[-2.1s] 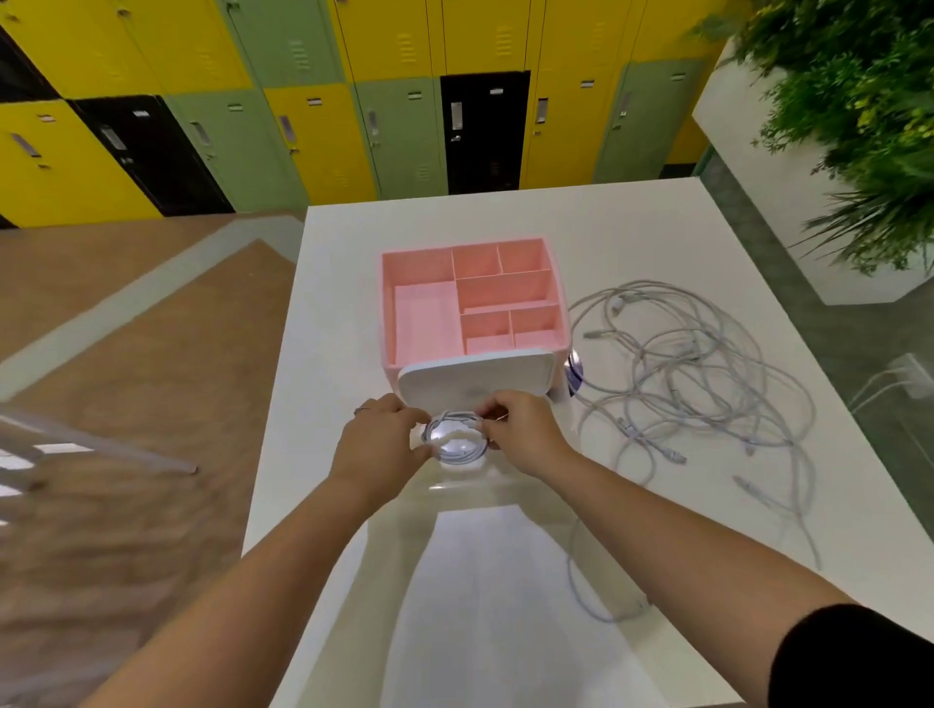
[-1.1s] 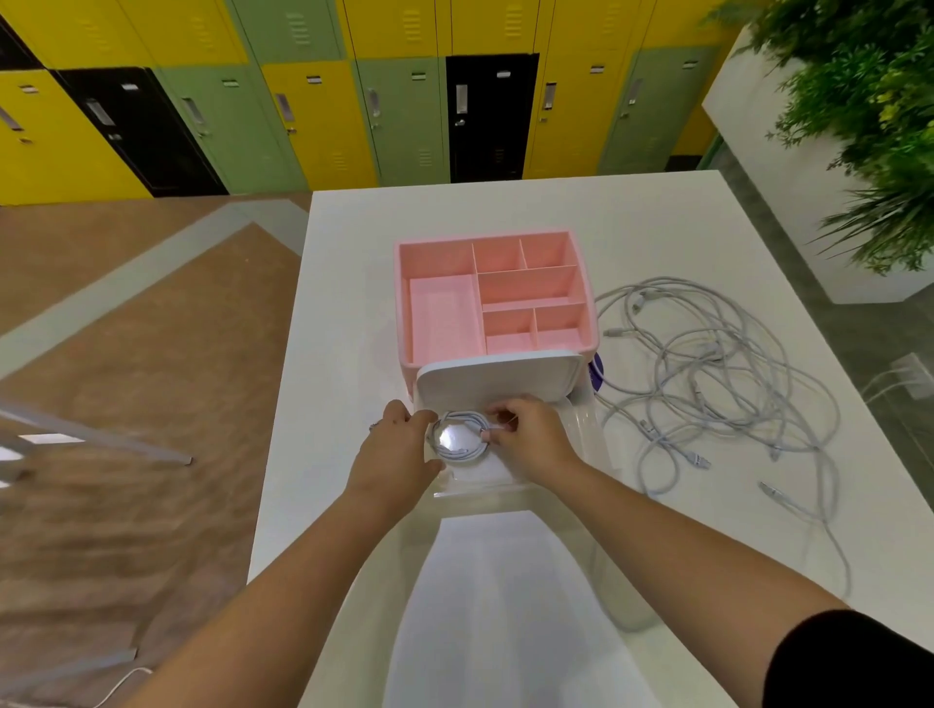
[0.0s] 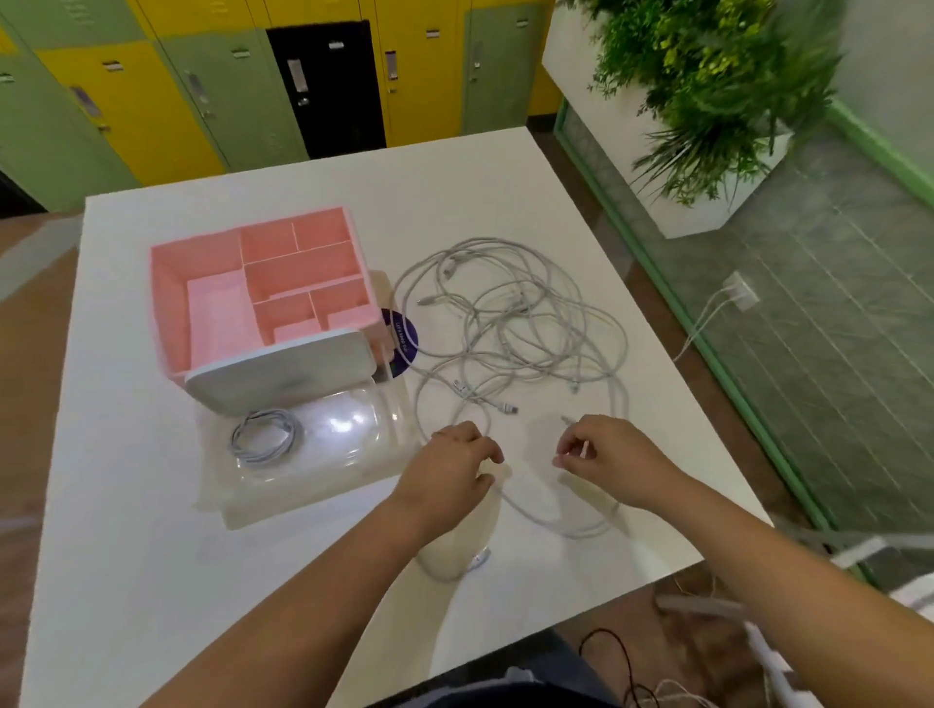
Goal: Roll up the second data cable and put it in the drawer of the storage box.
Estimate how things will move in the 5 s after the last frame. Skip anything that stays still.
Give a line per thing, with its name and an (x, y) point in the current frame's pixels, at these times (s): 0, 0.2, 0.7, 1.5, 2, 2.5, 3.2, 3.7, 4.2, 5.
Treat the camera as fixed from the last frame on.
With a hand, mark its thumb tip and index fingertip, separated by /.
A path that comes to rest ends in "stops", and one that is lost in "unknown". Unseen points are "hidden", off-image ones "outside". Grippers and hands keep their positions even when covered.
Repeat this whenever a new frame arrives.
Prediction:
light grey data cable: (547, 523) (539, 521) (541, 457) (535, 245) (546, 239) (537, 353) (497, 367) (440, 389) (502, 332) (510, 283)
left hand: (493, 468)/(503, 450) (499, 480)/(506, 456) (526, 447)/(523, 436) (480, 307)/(478, 335) (507, 283)/(535, 299) (530, 306)/(544, 302) (486, 305)/(508, 298) (439, 328)/(449, 307) (482, 349)/(512, 372) (472, 284)/(514, 324)
right hand: (556, 460)/(561, 460) (560, 481)/(565, 481) (555, 452)/(549, 456) (609, 248)/(612, 238) (600, 289)/(593, 296) (574, 364)/(555, 375) (543, 352)/(531, 360) (493, 436)/(482, 446) (538, 303)/(522, 307) (552, 271)/(553, 295)

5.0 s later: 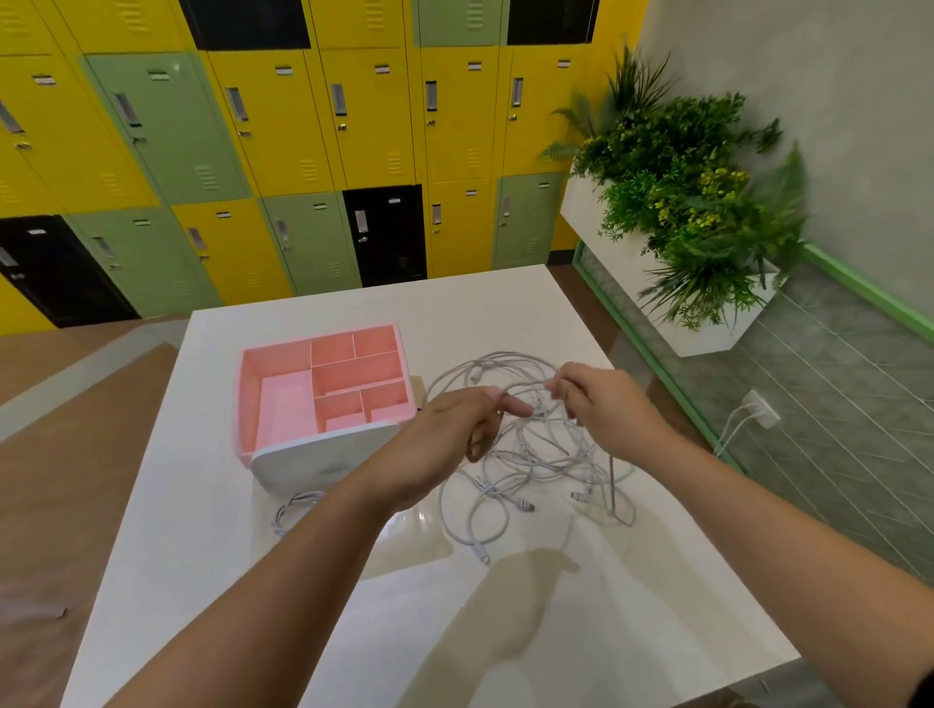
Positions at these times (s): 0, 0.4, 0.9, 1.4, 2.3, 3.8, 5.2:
light grey data cable: (522, 387) (483, 408) (481, 410) (501, 410) (511, 319) (504, 350) (475, 384)
left hand: (490, 385)/(521, 418) (479, 361)/(506, 355) (496, 382)/(500, 367) (508, 418)/(505, 378) (489, 381)/(504, 377) (483, 349)/(520, 377) (479, 369)/(488, 360)
right hand: (556, 378)/(557, 398) (488, 442)/(485, 469) (497, 473)/(497, 482) (527, 408)/(526, 413) (587, 306)/(567, 305) (529, 331)/(524, 340) (513, 390)/(521, 392)

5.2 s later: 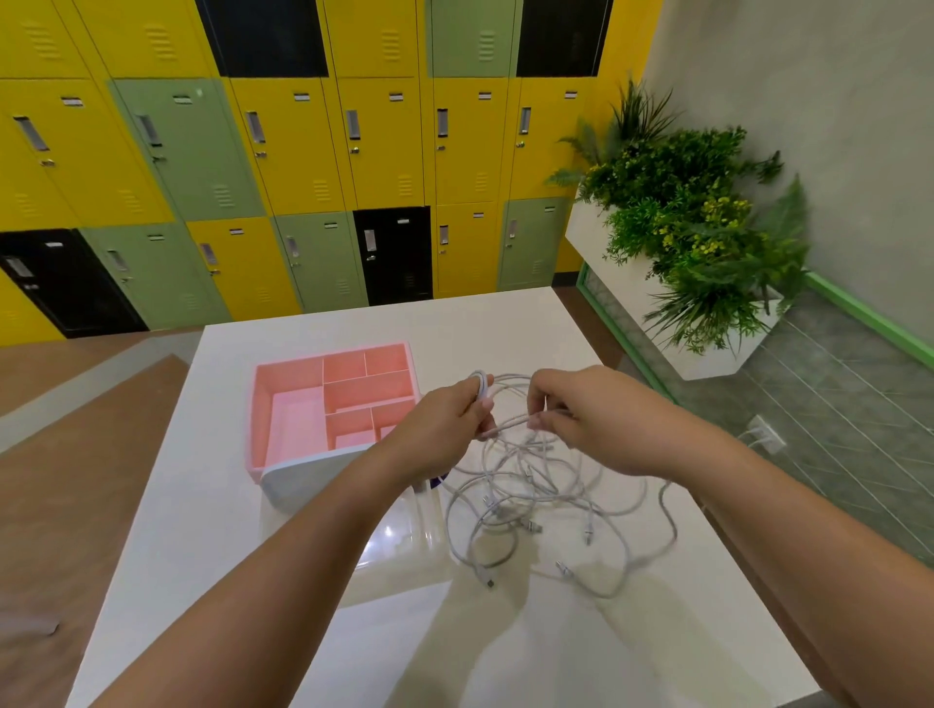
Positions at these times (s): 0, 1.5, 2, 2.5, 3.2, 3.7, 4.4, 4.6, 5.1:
light grey data cable: (489, 406) (508, 382) (496, 380) (500, 406) (516, 405) (519, 404) (511, 389) (508, 388) (506, 396)
left hand: (493, 390)/(501, 382) (509, 349)/(550, 367) (507, 364)/(527, 369) (502, 405)/(508, 420) (519, 418)/(522, 421) (518, 419)/(530, 439) (519, 389)/(527, 420) (510, 353)/(543, 371) (498, 353)/(526, 387)
right hand: (527, 412)/(535, 415) (538, 377)/(537, 403) (498, 435)/(521, 469) (530, 410)/(540, 418) (546, 375)/(538, 376) (546, 365)/(535, 368) (546, 399)/(545, 397) (532, 414)/(538, 409) (525, 408)/(517, 397)

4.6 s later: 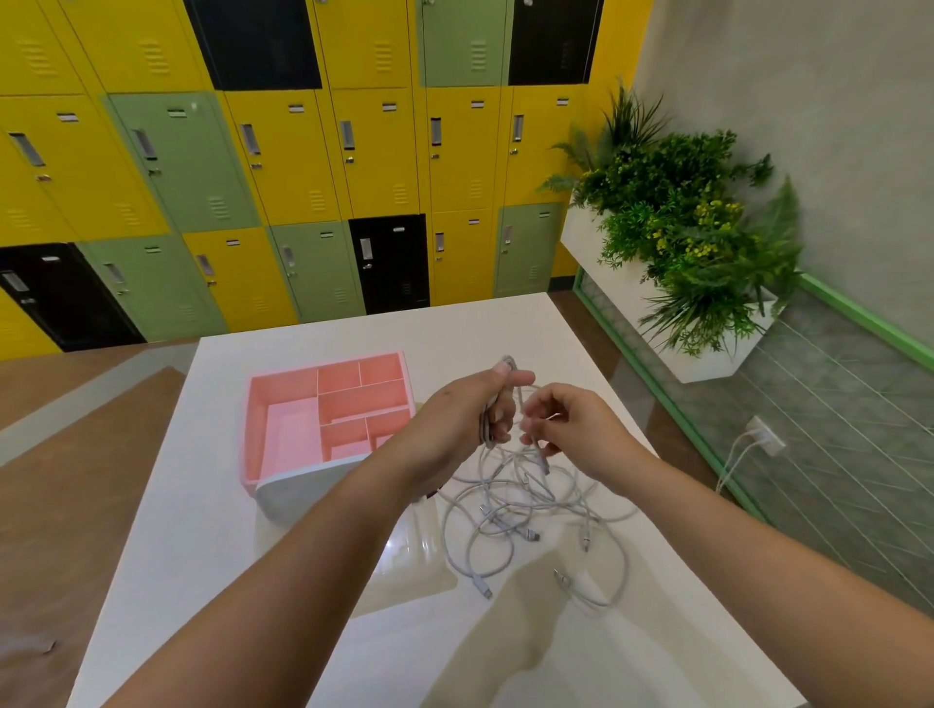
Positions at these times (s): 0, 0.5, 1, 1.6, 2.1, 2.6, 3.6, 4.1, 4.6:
light grey data cable: (501, 397) (499, 405) (506, 413) (508, 412) (516, 398) (518, 397) (506, 400) (491, 404) (485, 412)
left hand: (501, 362)/(535, 380) (489, 363)/(517, 396) (498, 374)/(521, 412) (499, 373)/(508, 415) (507, 369)/(519, 410) (518, 377)/(519, 416) (495, 373)/(509, 407) (479, 372)/(493, 410) (476, 368)/(492, 411)
right hand: (526, 422)/(531, 417) (518, 417)/(510, 405) (512, 423)/(506, 399) (507, 423)/(502, 402) (512, 424)/(518, 392) (506, 412)/(522, 385) (526, 415)/(524, 385) (534, 412)/(519, 387) (495, 422)/(500, 406)

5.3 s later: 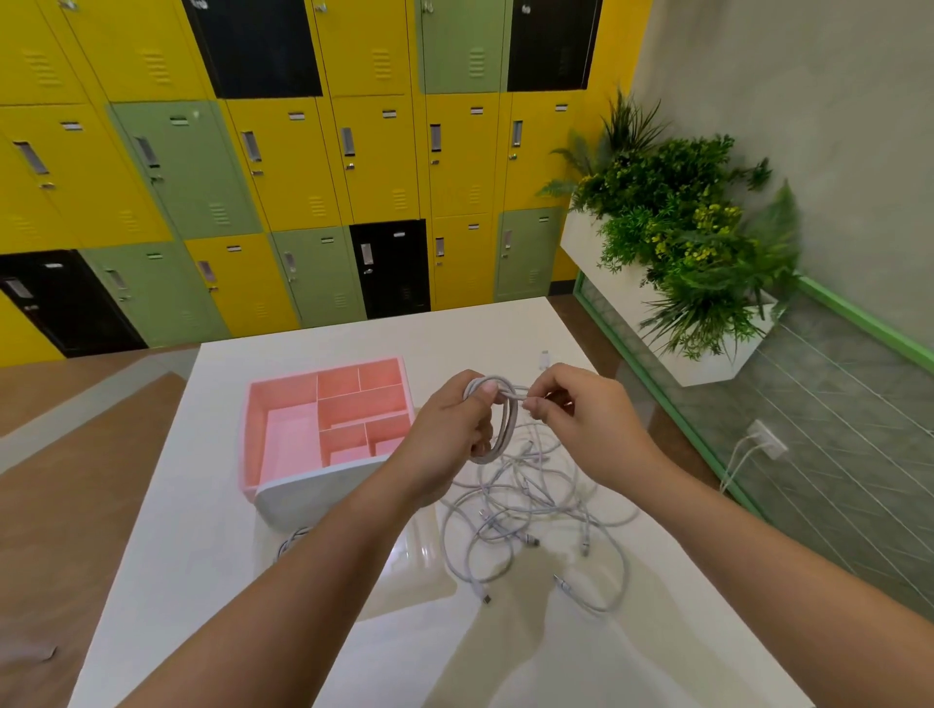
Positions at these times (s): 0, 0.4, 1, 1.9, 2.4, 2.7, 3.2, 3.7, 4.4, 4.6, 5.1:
light grey data cable: (493, 418) (497, 410) (501, 399) (504, 405) (503, 412) (500, 408) (495, 427) (498, 430) (505, 411) (499, 407) (515, 413)
left hand: (488, 384)/(502, 402) (494, 373)/(508, 388) (493, 372)/(506, 390) (495, 385)/(505, 388) (494, 385)/(496, 402) (481, 381)/(497, 401) (487, 394)/(488, 428) (491, 397)/(474, 434) (489, 368)/(494, 401) (484, 365)/(490, 400) (509, 377)/(503, 407)
right hand: (526, 399)/(532, 405) (516, 400)/(518, 407) (517, 399)/(535, 383) (517, 424)/(525, 382) (517, 425)/(518, 387) (509, 428)/(517, 387) (514, 442)/(515, 401) (518, 444)/(513, 409) (531, 401)/(530, 396) (515, 400)/(523, 392) (508, 436)/(502, 395)

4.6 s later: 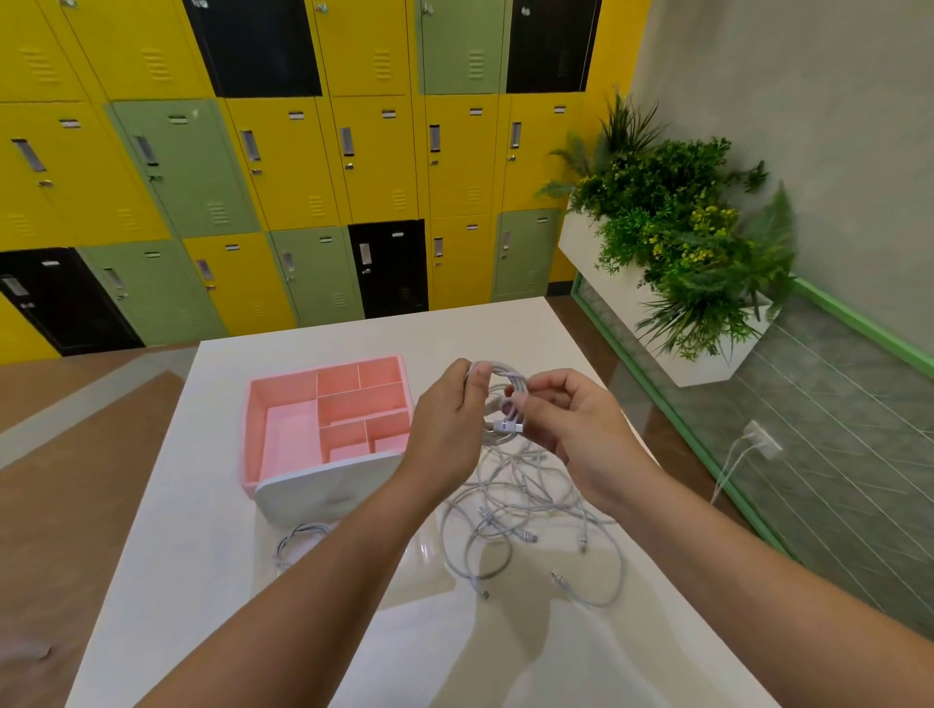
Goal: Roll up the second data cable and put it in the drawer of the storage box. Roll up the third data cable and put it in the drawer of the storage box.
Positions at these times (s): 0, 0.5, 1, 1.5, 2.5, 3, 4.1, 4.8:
light grey data cable: (499, 403) (516, 409) (498, 425) (490, 469) (303, 547) (300, 549) (303, 544) (297, 542)
left hand: (485, 361)/(491, 395) (510, 373)/(503, 403) (505, 387)/(499, 416) (480, 441)/(478, 450) (261, 555)/(265, 517) (267, 568)/(274, 520) (266, 555)/(274, 527) (284, 534)/(284, 520)
right hand: (516, 396)/(524, 388) (508, 431)/(502, 391) (506, 408)/(500, 399) (511, 467)/(508, 452) (331, 545)/(326, 525) (329, 543)/(322, 527) (313, 571)/(310, 512) (343, 544)/(341, 517)

